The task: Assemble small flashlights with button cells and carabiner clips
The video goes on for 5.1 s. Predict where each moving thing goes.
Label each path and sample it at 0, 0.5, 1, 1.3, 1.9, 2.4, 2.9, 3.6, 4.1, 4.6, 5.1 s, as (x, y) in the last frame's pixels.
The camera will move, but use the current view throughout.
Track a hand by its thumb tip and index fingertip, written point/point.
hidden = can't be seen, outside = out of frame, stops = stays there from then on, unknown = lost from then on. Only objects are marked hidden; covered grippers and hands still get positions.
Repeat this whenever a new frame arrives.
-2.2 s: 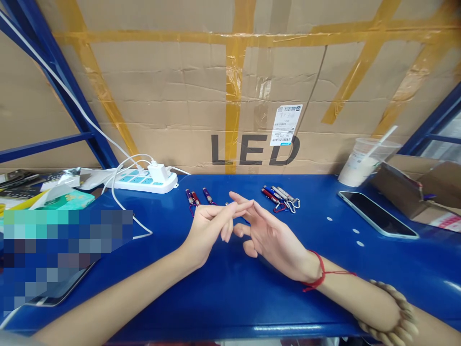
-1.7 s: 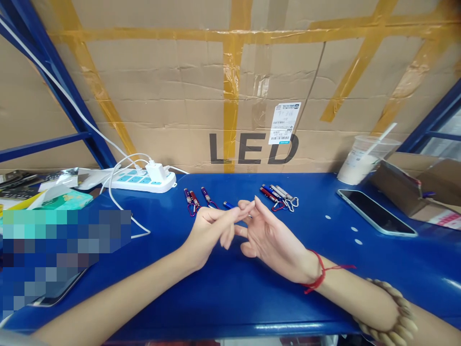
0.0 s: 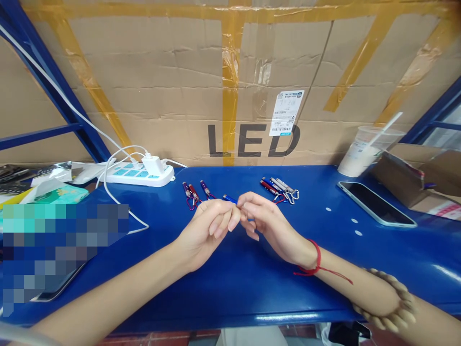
left hand: (238, 204)/(210, 235) (244, 209)/(217, 247) (242, 206)/(219, 239) (234, 200)/(220, 228) (221, 202)/(206, 216) (214, 229)/(204, 233) (215, 232)/(202, 238) (227, 213)/(203, 241) (241, 204)/(222, 228) (245, 202)/(261, 207) (242, 201)/(256, 203)
right hand: (243, 203)/(239, 208) (232, 251)/(251, 225) (236, 218)/(246, 222) (236, 202)/(245, 212) (233, 203)/(242, 210) (231, 205)/(240, 211) (228, 207)/(238, 213) (228, 210)/(238, 214) (228, 210)/(235, 215) (233, 212)/(236, 217) (230, 212)/(233, 218)

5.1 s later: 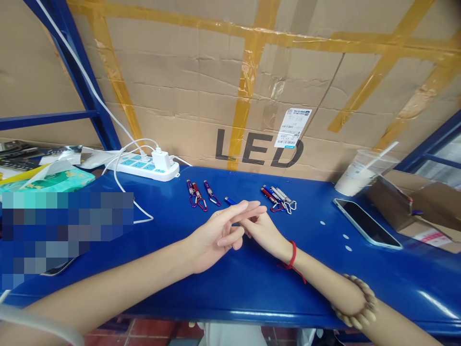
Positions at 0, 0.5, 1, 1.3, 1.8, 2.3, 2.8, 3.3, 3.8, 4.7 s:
left hand: (248, 203)/(260, 206) (251, 206)/(253, 201) (252, 210)/(252, 211) (253, 212)/(255, 214) (250, 220)/(258, 226) (252, 210)/(257, 207) (251, 205)/(254, 194) (247, 203)/(247, 198) stops
right hand: (233, 213)/(235, 219) (256, 201)/(234, 190) (256, 203)/(239, 187) (260, 203)/(242, 189) (260, 202)/(260, 210) (260, 203)/(245, 194) (260, 195)/(236, 182) (259, 195)/(232, 185) (252, 202)/(231, 186) (248, 210)/(232, 185)

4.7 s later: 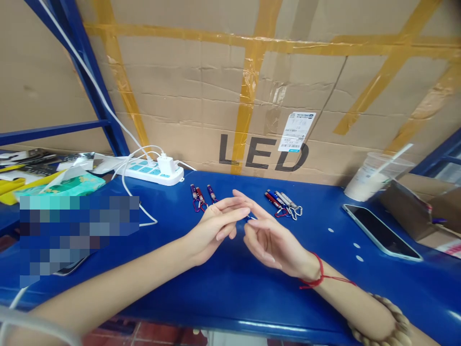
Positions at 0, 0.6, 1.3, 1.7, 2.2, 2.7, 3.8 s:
blue mini flashlight with carabiner: (249, 218) (240, 215) (240, 215) (246, 207) (244, 209) (240, 218) (240, 216)
left hand: (249, 208)/(247, 202) (234, 198)/(236, 193) (235, 193)/(240, 204) (238, 198)/(241, 204) (226, 187)/(222, 207) (223, 196)/(235, 202) (225, 201)/(233, 207)
right hand: (248, 217)/(233, 191) (237, 220)/(232, 213) (240, 219)/(238, 219) (246, 214)/(239, 209) (242, 210)/(233, 203) (237, 216)/(228, 216) (236, 217)/(230, 217)

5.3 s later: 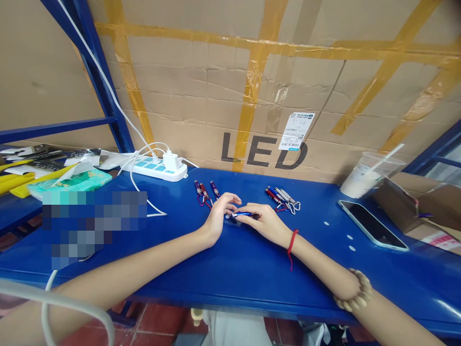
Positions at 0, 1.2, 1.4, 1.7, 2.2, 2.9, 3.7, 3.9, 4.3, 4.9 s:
blue mini flashlight with carabiner: (243, 214) (243, 215) (243, 215) (248, 205) (269, 191) (272, 195) stops
purple mini flashlight with carabiner: (215, 189) (215, 189) (215, 189) (215, 189) (215, 189) (215, 189) (215, 189) (215, 189) (217, 187) (276, 225)
left hand: (231, 195)/(239, 202) (233, 198)/(239, 202) (234, 199)/(239, 203) (225, 193)/(230, 195) (246, 214)/(250, 208) (255, 254)/(270, 256) (234, 211)/(227, 201) (246, 219)/(244, 211) (237, 205)/(231, 203) (253, 217)/(255, 209)
right hand: (235, 216)/(232, 215) (236, 217)/(230, 215) (235, 216)/(230, 213) (250, 208)/(246, 203) (274, 199)/(265, 194) (250, 208)/(240, 206) (259, 220)/(249, 217) (271, 216)/(261, 214) (274, 216)/(263, 215) (289, 205)/(287, 219)

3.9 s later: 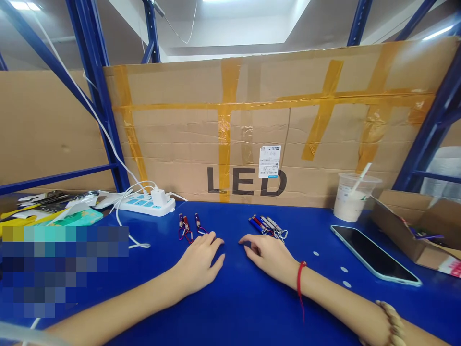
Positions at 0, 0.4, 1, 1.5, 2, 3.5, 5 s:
purple mini flashlight with carabiner: (198, 223) (196, 219) (239, 254) (239, 254) (242, 257) (240, 255) (237, 254)
left hand: (221, 252)/(222, 244) (213, 237)/(210, 236) (227, 249)/(231, 240) (229, 256)/(232, 253) (233, 266)/(237, 259) (229, 265)/(236, 261) (229, 266)/(236, 262)
right hand: (248, 247)/(239, 246) (251, 247)/(242, 247) (252, 231)/(253, 248) (254, 240)/(278, 266) (255, 246)/(281, 277) (252, 248)/(268, 262) (247, 267)/(254, 259)

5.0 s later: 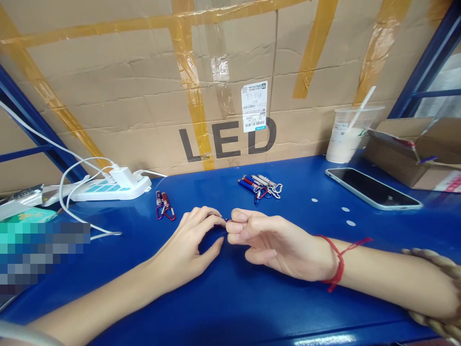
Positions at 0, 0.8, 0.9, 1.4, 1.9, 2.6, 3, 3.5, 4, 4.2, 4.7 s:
purple mini flashlight with carabiner: (224, 222) hidden hidden hidden hidden hidden hidden hidden (215, 227) (213, 229) (208, 236)
left hand: (219, 236)/(228, 229) (218, 237)/(228, 230) (218, 237)/(227, 230) (219, 237)/(229, 225) (219, 237)/(229, 227) (219, 237)/(229, 228) (220, 237)/(229, 228) (219, 237)/(228, 229) (216, 231)/(224, 224) (216, 228)/(222, 221) (217, 230)/(221, 221)
right hand: (238, 237)/(247, 224) (237, 238)/(246, 223) (229, 237)/(238, 226) (221, 232)/(219, 219) (222, 236)/(214, 224) (221, 235)/(218, 225) (222, 237)/(216, 227) (224, 230)/(212, 227) (222, 229)/(216, 221) stops

